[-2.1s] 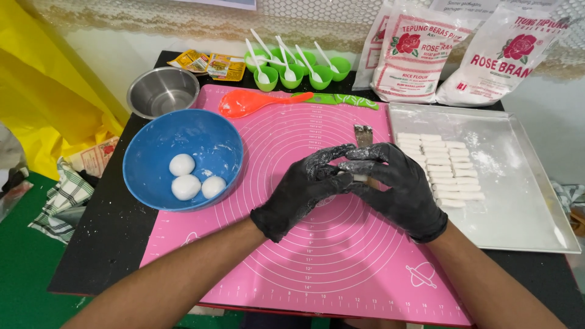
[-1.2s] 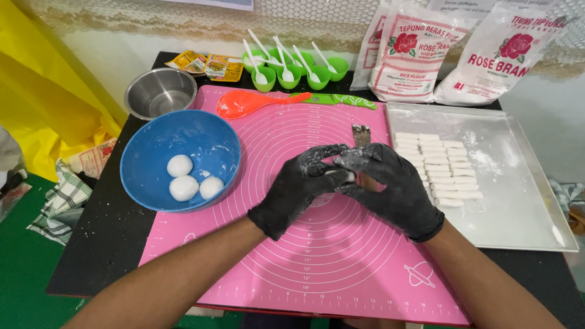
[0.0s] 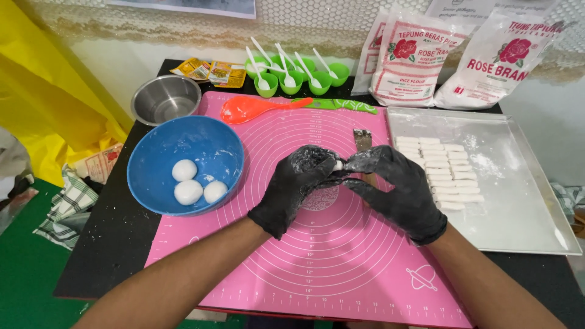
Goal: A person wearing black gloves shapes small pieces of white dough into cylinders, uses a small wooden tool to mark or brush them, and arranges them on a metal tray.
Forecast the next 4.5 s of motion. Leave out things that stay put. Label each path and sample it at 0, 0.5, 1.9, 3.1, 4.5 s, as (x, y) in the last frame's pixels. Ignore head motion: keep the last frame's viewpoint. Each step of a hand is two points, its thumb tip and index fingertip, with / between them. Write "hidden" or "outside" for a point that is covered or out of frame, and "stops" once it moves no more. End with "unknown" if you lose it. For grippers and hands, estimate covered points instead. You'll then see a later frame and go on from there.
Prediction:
small white dough cylinder: (335, 165) (330, 164) (345, 176) (356, 180) (350, 172)
left hand: (335, 162)/(335, 153) (343, 169)/(339, 157) (345, 168)/(348, 152) (357, 185)/(365, 163) (343, 168)/(342, 146)

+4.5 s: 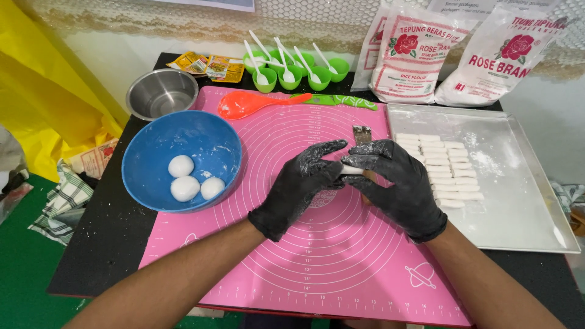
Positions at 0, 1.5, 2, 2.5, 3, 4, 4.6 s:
left hand: (343, 165)/(342, 143) (343, 170)/(340, 145) (353, 177)/(347, 146) (343, 169)/(339, 143) (342, 171)/(337, 142) (338, 172)/(332, 137) (338, 167)/(334, 137)

